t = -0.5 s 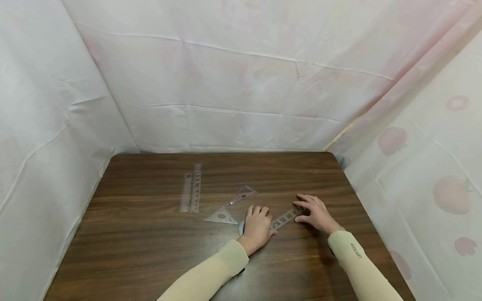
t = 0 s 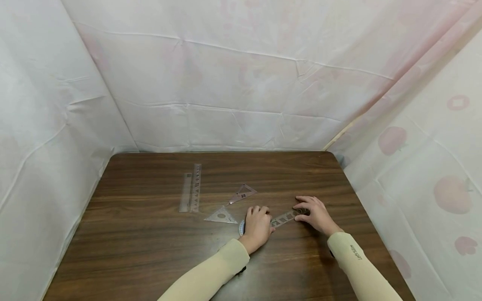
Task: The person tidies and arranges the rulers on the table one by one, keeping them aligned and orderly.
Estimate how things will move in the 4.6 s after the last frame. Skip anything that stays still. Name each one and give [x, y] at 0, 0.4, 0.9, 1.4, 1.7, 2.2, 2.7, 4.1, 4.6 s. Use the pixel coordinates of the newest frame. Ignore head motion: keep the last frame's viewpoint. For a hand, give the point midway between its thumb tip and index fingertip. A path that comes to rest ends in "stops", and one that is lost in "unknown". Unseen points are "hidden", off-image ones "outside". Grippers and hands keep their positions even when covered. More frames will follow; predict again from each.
clear patterned straight ruler: [286, 217] [286, 218] [285, 216] [285, 215] [284, 215] [284, 212] [281, 210] [275, 195] [268, 197]
left hand: [273, 226] [272, 226] [272, 224] [272, 223] [272, 223] [273, 220] [270, 217] [267, 203] [260, 200]
right hand: [295, 215] [294, 215] [294, 214] [295, 213] [296, 212] [296, 209] [294, 205] [290, 189] [282, 187]

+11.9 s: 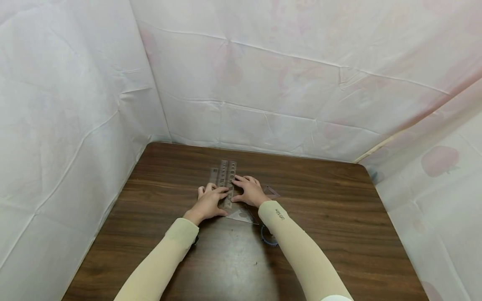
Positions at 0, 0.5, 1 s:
right hand: [230, 191] [233, 190] [247, 189]

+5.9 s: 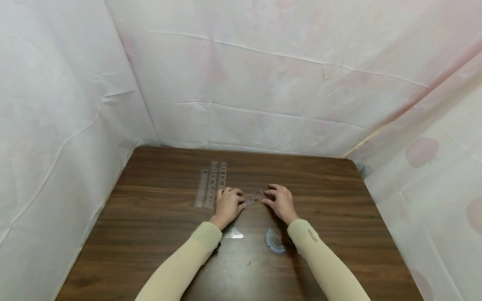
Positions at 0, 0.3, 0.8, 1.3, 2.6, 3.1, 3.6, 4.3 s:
pink transparent set square: [255, 197] [254, 196] [253, 189] [250, 191] [247, 203] stops
left hand: [245, 204] [244, 203] [240, 196] [235, 197] [233, 207] stops
right hand: [262, 198] [261, 197] [260, 190] [256, 194] [254, 208] stops

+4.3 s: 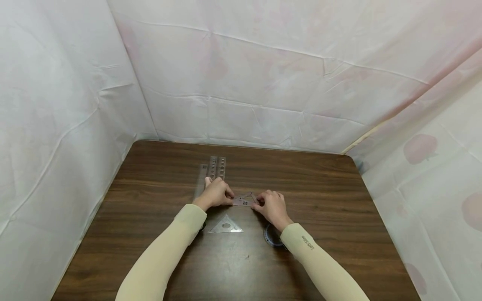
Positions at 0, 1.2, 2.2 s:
left hand: [232, 202] [223, 206] [218, 226]
right hand: [253, 205] [245, 207] [233, 224]

